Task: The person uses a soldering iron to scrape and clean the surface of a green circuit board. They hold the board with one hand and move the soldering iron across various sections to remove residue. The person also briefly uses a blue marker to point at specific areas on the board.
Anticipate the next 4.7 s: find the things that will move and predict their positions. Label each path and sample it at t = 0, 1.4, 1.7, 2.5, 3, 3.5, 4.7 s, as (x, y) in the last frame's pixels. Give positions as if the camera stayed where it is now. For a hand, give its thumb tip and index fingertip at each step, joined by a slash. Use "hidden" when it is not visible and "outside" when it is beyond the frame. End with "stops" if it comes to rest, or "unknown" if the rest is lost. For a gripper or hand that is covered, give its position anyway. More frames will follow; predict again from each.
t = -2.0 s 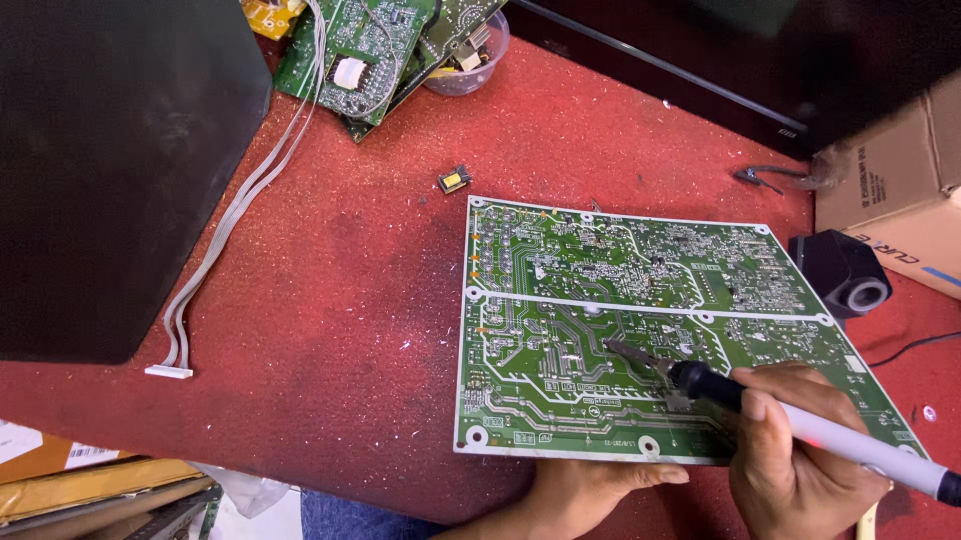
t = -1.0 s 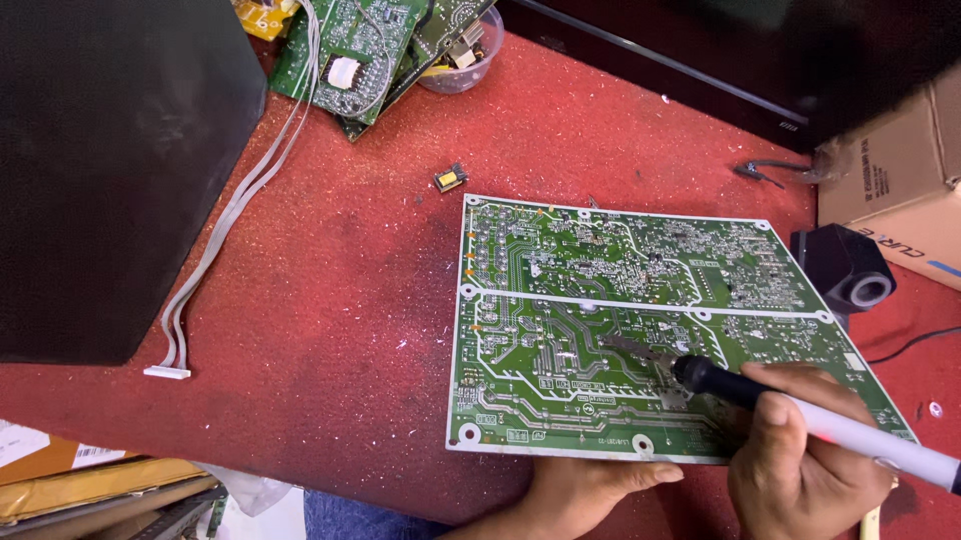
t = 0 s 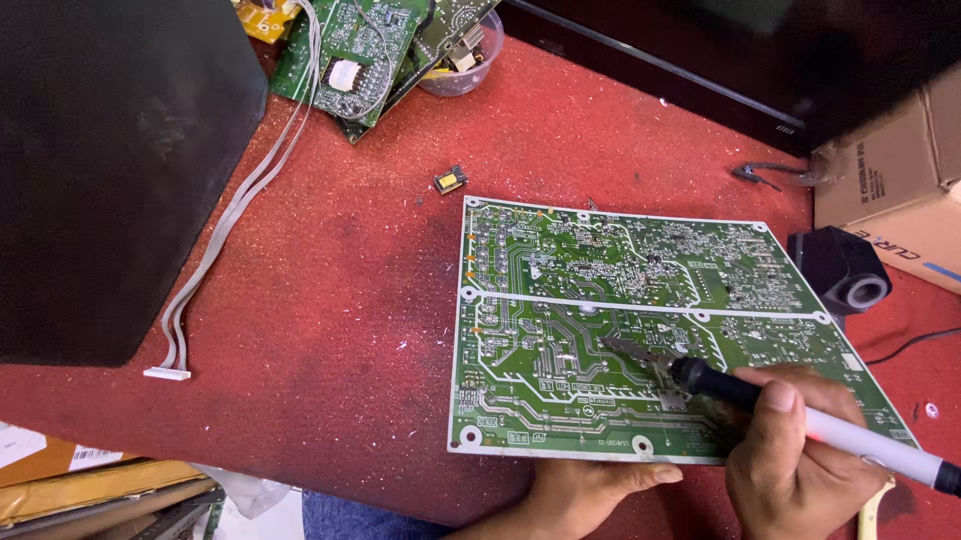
soldering iron with white and black handle: (781, 411) (777, 406) (776, 407) (776, 406) (774, 404) (779, 386) (823, 421)
right hand: (787, 390)/(753, 383) (782, 388)/(756, 380) (771, 383)/(750, 377) (776, 388)/(751, 379) (788, 392)/(755, 384) (791, 368)/(753, 365) (844, 422)/(812, 393)

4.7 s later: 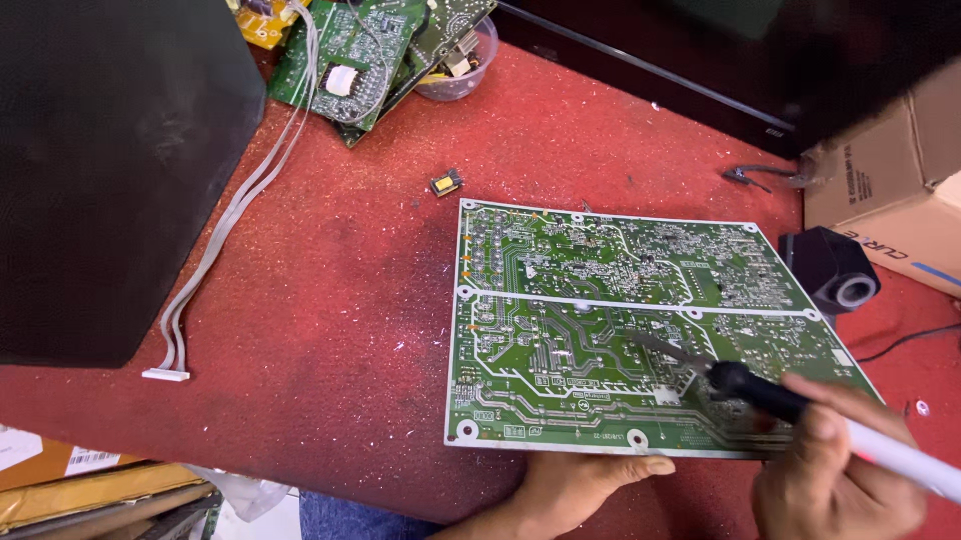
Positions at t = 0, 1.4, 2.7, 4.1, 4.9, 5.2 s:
soldering iron with white and black handle: (811, 414) (818, 399) (818, 391) (810, 421) (787, 417) (810, 418)
left hand: (667, 472)/(655, 415) (680, 475)/(667, 418) (679, 471)/(669, 409) (679, 477)/(674, 411) stops
right hand: (830, 415)/(801, 387) (834, 384)/(799, 378) (827, 376)/(787, 376) (831, 415)/(792, 400) (784, 398)/(769, 390) (836, 411)/(800, 398)

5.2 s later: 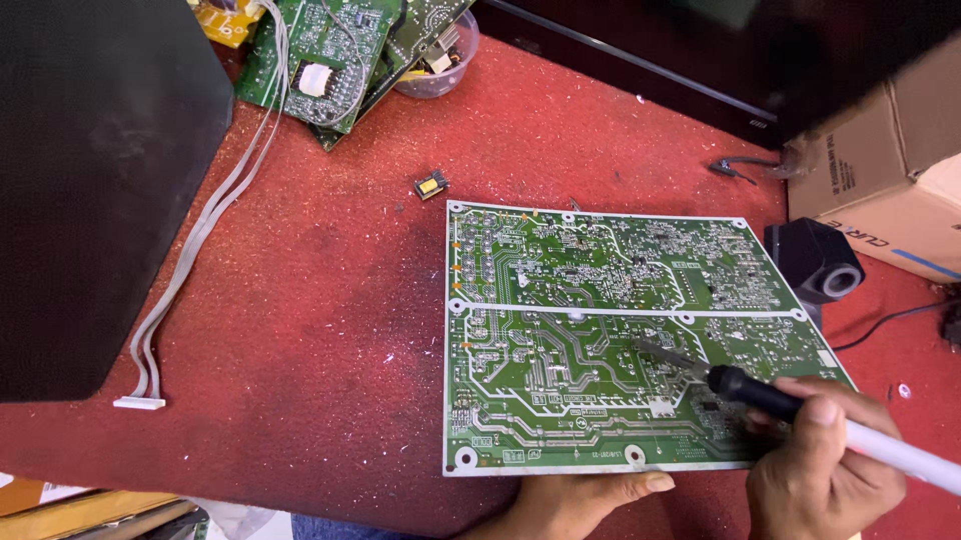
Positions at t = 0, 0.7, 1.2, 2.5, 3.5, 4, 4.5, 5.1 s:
soldering iron with white and black handle: (803, 414) (812, 397) (808, 401) (785, 413) (807, 375) (808, 370) (809, 368) (803, 354)
right hand: (829, 407)/(792, 393) (834, 380)/(790, 380) (831, 385)/(789, 384) (765, 391)/(754, 387) (825, 357)/(786, 363) (829, 351)/(788, 358) (825, 349)/(784, 357) (797, 336)/(772, 349)

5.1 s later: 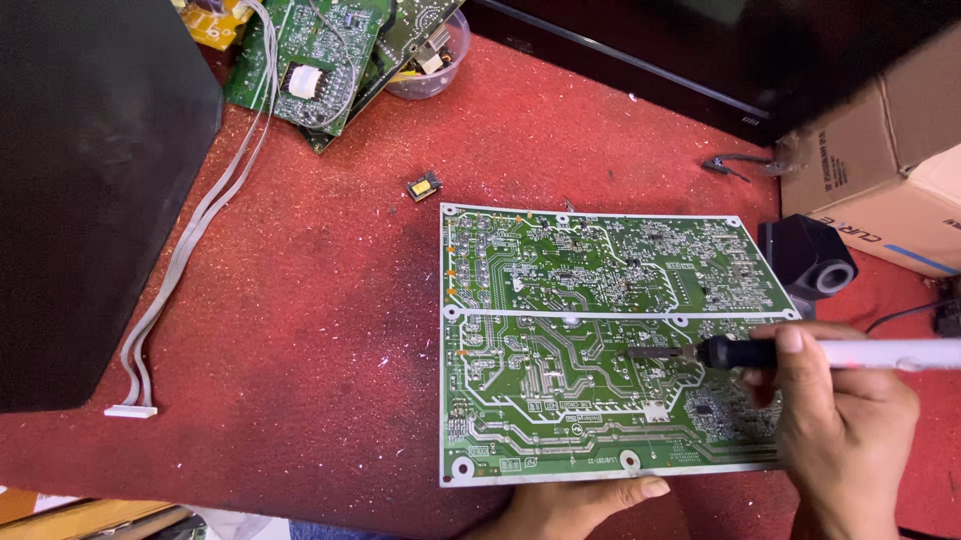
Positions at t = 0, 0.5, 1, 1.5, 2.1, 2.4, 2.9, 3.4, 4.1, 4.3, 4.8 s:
soldering iron with white and black handle: (799, 354) (790, 384) (772, 397) (754, 408) (788, 418) (771, 417) (754, 421) (833, 400) (803, 420) (803, 418) (809, 406)
right hand: (793, 336)/(768, 349) (782, 357)/(757, 366) (766, 375)/(747, 376) (723, 381)/(717, 387) (787, 402)/(778, 398) (761, 394)/(748, 387) (738, 405)/(734, 389) (859, 389)/(820, 378) (821, 412)/(787, 399) (825, 411)/(789, 397) (833, 393)/(785, 386)

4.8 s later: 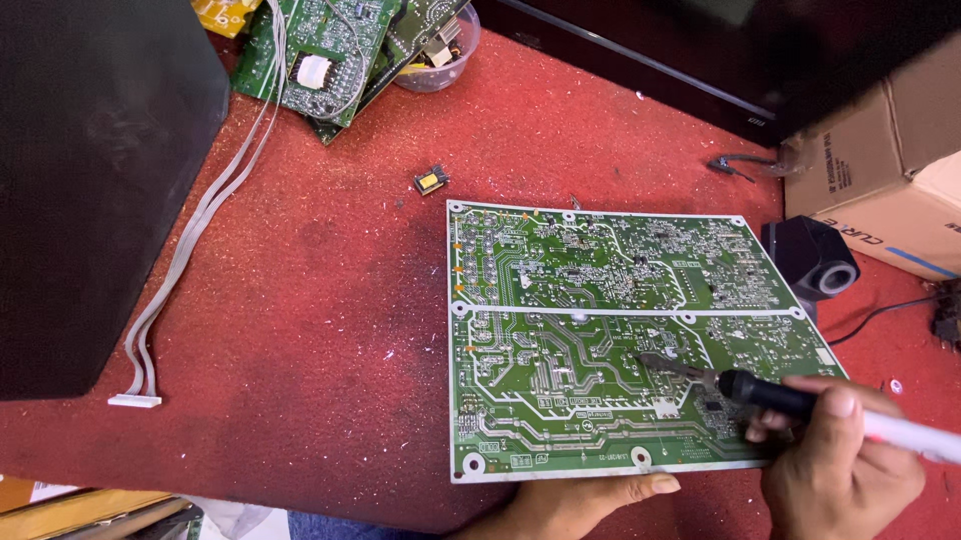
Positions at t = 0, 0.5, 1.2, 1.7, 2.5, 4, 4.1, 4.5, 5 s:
soldering iron with white and black handle: (821, 408) (816, 346) (811, 343) (822, 400) (810, 415) (788, 430) (788, 430) (800, 430) (776, 410)
right hand: (846, 396)/(797, 389) (824, 318)/(779, 345) (817, 313)/(770, 356) (848, 382)/(800, 378) (835, 405)/(794, 393) (794, 407)/(774, 415) (793, 405)/(772, 419) (802, 410)/(788, 410) (788, 392)/(761, 390)

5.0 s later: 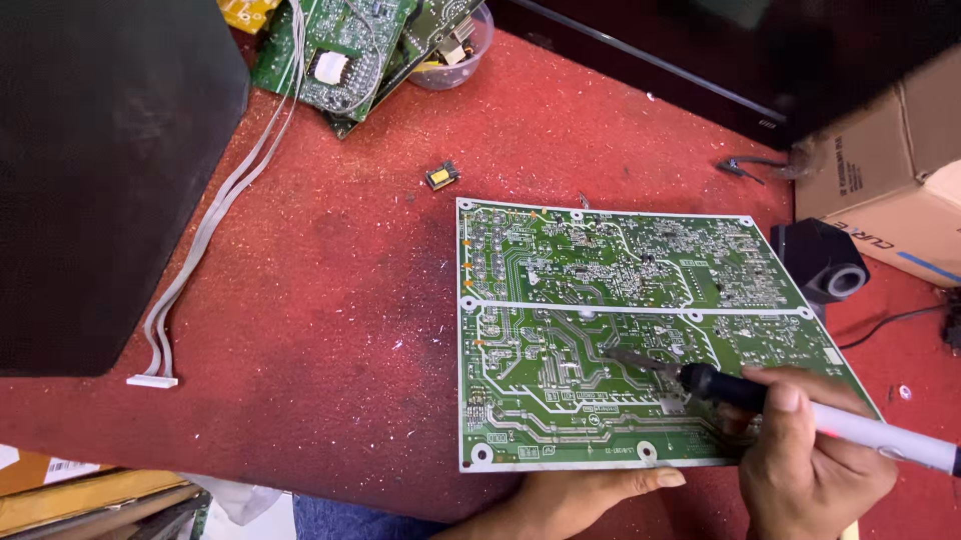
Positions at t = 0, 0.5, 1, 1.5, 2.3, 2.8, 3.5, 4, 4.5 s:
soldering iron with white and black handle: (781, 405) (780, 396) (782, 383) (785, 383) (786, 380) (780, 360) (773, 347) (772, 361) (787, 391)
left hand: (677, 483)/(681, 424) (672, 484)/(673, 421) (671, 484)/(675, 418) (671, 486)/(673, 418) (673, 485)/(675, 417) (673, 485)/(669, 413) (674, 486)/(662, 406) stops
right hand: (793, 387)/(767, 385) (797, 368)/(763, 372) (800, 360)/(760, 369) (803, 360)/(763, 368) (796, 355)/(757, 365) (782, 334)/(754, 351) (764, 321)/(736, 342) (764, 332)/(738, 352) (786, 368)/(766, 367)

